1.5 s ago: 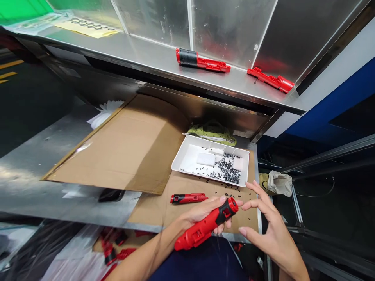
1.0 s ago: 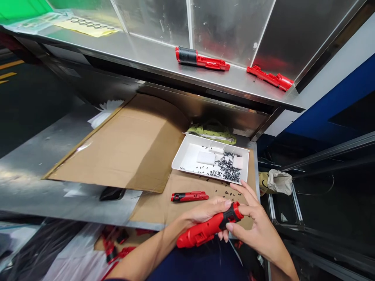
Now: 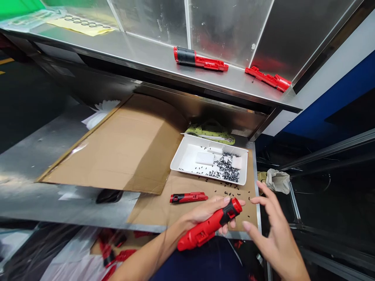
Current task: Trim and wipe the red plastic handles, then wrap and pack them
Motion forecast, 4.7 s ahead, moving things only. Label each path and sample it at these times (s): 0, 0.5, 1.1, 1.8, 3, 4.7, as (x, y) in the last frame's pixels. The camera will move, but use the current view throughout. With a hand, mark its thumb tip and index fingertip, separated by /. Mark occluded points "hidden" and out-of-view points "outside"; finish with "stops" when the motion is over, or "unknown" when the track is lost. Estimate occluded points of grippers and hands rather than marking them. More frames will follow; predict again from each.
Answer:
red plastic handle with black grip: (210, 225) (221, 203) (215, 204) (215, 189) (231, 201) (235, 205)
metal nail clippers: hidden hidden hidden (242, 195) (239, 236) (249, 244)
left hand: (232, 197)/(243, 211) (216, 174)/(222, 168) (203, 197)/(218, 202) (210, 186)/(219, 175) (226, 194)/(236, 183) (232, 197)/(241, 186)
right hand: (244, 218)/(247, 207) (234, 218)/(234, 194) (240, 185)/(232, 181) (242, 199)/(245, 189) (241, 249)/(253, 245) (253, 267)/(265, 262)

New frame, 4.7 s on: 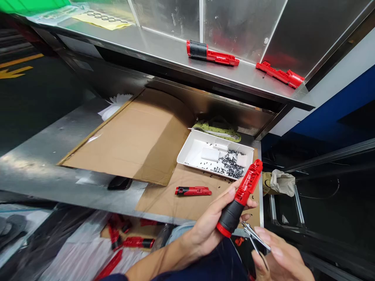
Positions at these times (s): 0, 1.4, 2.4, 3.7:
metal nail clippers: (254, 237) (267, 248) (248, 234) (249, 239)
right hand: (258, 260)/(270, 255) (263, 257)/(272, 257) (249, 245)/(258, 247) (251, 248)/(260, 254)

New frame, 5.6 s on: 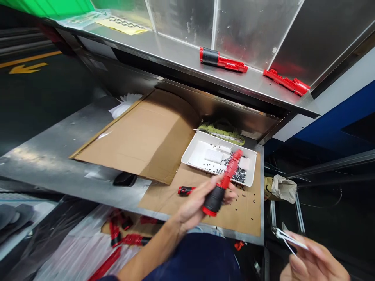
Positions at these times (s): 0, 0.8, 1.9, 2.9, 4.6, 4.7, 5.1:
red plastic handle with black grip: (223, 183) (155, 197) hidden (201, 201) stops
red plastic handle with black grip: (190, 191) (192, 193) (205, 172) (213, 183) hidden (216, 187) (211, 188)
white sponge block: (213, 156) (213, 156) (234, 156) (217, 191) (246, 174) (230, 187) (243, 170)
left hand: (219, 178)/(230, 178) (158, 198)/(163, 190) (203, 169)/(213, 168) (194, 171)/(221, 172) unknown

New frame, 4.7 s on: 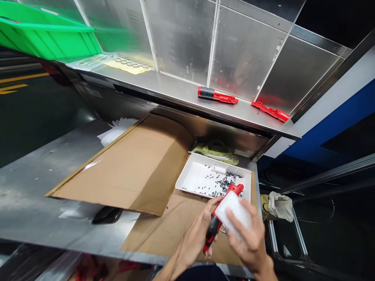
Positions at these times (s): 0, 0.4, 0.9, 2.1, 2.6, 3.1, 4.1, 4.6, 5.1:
red plastic handle with black grip: (220, 217) (215, 218) (216, 221) (217, 218) (217, 216) outside outside stops
white sponge block: (233, 215) (244, 196) (246, 199) (275, 190) (269, 191) (240, 259) outside outside outside
left hand: (210, 206)/(222, 200) (209, 201)/(226, 201) (211, 207)/(222, 201) (208, 203)/(219, 202) (207, 199)/(231, 207) (201, 244)/(218, 237) (214, 262)/(228, 278) (210, 263)/(222, 243) (210, 259)/(220, 247)
right hand: (239, 219)/(232, 204) (241, 206)/(240, 192) (246, 205)/(246, 189) (270, 200)/(271, 184) (261, 202)/(265, 185) (249, 277)/(229, 257) outside outside outside

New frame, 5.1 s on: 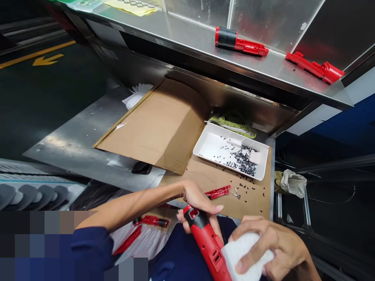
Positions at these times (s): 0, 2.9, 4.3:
red plastic handle with black grip: (207, 243) (277, 205) (249, 194)
white sponge block: (246, 256) (339, 234) (260, 193)
left hand: (222, 213)/(230, 205) (273, 200)/(272, 200) (242, 186)/(256, 211)
right hand: outside/(243, 278) (339, 249)/(351, 225) (263, 200)/(262, 183)

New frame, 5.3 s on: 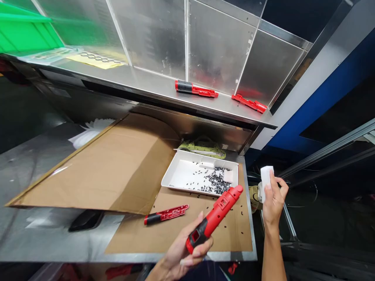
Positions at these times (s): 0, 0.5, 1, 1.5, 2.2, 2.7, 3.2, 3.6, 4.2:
red plastic handle with black grip: (215, 217) (214, 213) (216, 212) (217, 217) outside outside outside outside outside
white sponge block: (267, 182) (231, 202) (248, 193) (240, 191) (227, 246) (220, 280) outside outside (215, 274)
left hand: (202, 213)/(217, 231) (209, 212)/(198, 239) (209, 208)/(225, 218) (210, 208)/(219, 207) (176, 262)/outside (184, 270)/(197, 274) outside outside (189, 273)/outside
right hand: (266, 185)/(267, 172) (231, 212)/(233, 195) (241, 204)/(242, 189) (240, 203)/(235, 187) (232, 262)/(222, 231) outside outside outside outside

